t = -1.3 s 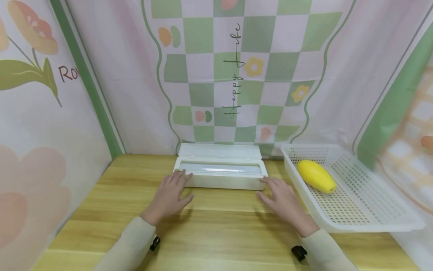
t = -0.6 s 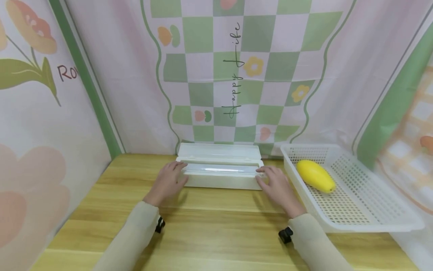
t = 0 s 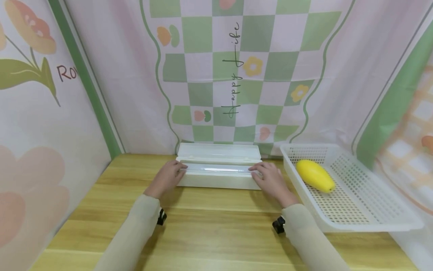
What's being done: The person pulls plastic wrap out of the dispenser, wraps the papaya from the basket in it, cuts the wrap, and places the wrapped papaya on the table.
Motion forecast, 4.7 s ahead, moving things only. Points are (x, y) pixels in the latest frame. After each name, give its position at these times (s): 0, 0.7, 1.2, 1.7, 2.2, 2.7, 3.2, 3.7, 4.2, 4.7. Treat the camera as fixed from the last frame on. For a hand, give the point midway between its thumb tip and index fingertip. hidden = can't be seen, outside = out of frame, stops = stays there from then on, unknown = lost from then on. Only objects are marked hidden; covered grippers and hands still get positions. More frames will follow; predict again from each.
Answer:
clear plastic wrap sheet: (219, 170) (219, 170) (219, 169) (219, 167) (220, 164) (220, 161) (220, 160) (221, 159) (221, 156) (222, 155)
left hand: (196, 170) (196, 169) (196, 167) (196, 163) (195, 156) (194, 150) (198, 158) (197, 154) (198, 147) (199, 149)
right hand: (260, 171) (260, 172) (260, 170) (261, 166) (263, 159) (264, 154) (265, 153) (266, 150) (268, 147) (270, 142)

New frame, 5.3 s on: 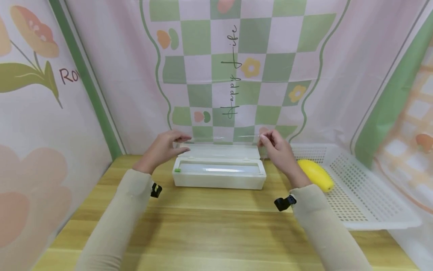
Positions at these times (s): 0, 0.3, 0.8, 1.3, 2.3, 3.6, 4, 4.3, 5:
clear plastic wrap sheet: (222, 152) (222, 151) (222, 148) (223, 145) (224, 140) (226, 137) (226, 141) (227, 146) (226, 157)
left hand: (198, 143) (197, 139) (197, 133) (195, 126) (192, 117) (191, 107) (190, 117) (192, 126) (189, 149)
right hand: (271, 138) (272, 135) (273, 129) (277, 123) (280, 113) (289, 110) (292, 121) (294, 130) (291, 150)

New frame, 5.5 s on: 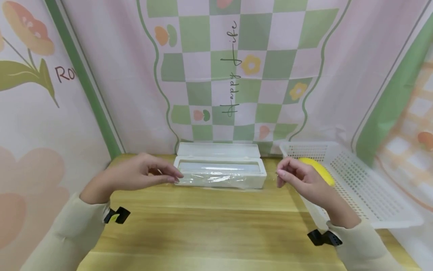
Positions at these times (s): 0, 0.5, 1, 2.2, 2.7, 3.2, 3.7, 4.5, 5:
clear plastic wrap sheet: (225, 176) (221, 196) (219, 207) (219, 216) stops
left hand: (185, 181) (188, 214) (186, 236) (189, 239) (191, 219) stops
right hand: (288, 175) (279, 208) (274, 230) (270, 254) (270, 255) (269, 249) (284, 198) (314, 157) (323, 164)

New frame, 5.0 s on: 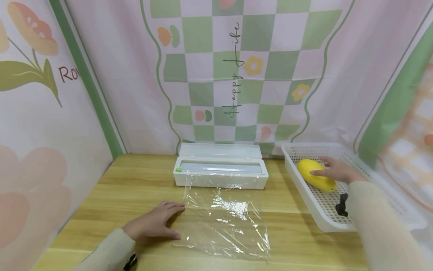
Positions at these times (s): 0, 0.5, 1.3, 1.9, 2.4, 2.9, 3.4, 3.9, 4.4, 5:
yellow papaya: (317, 175) (317, 176) (318, 163) (303, 155) (272, 162) (244, 180) (228, 199) (222, 207) (220, 209) (220, 213)
right hand: (326, 166) (328, 172) (328, 158) (311, 150) (282, 159) (255, 178) (238, 196) (232, 204) stops

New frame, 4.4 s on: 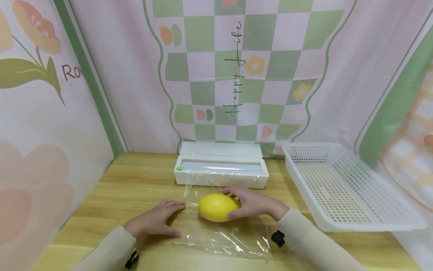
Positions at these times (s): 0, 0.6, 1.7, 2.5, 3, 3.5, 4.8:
yellow papaya: (221, 208) (221, 211) (224, 220) (222, 226) (224, 227) (224, 227) (224, 220)
clear plastic wrap sheet: (222, 216) (222, 216) (222, 216) (223, 213) (222, 213) (222, 213) (223, 206)
left hand: (193, 219) (193, 218) (192, 248) (192, 251) (193, 245) (198, 245) (210, 215)
right hand: (232, 204) (234, 204) (239, 217) (250, 221) (262, 257) (261, 251) (255, 217)

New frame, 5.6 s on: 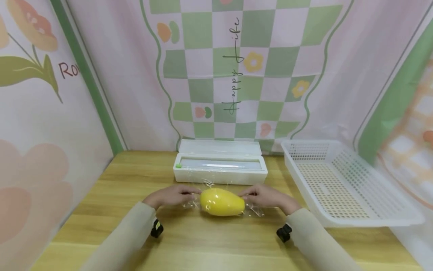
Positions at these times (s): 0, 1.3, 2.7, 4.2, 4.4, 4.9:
yellow papaya: (222, 202) (222, 199) (221, 187) stops
clear plastic wrap sheet: (222, 196) (222, 193) (220, 186) (214, 185) stops
left hand: (208, 194) (216, 192) (220, 187) (197, 174) (198, 174) (195, 177)
right hand: (249, 198) (247, 191) (238, 186) stops

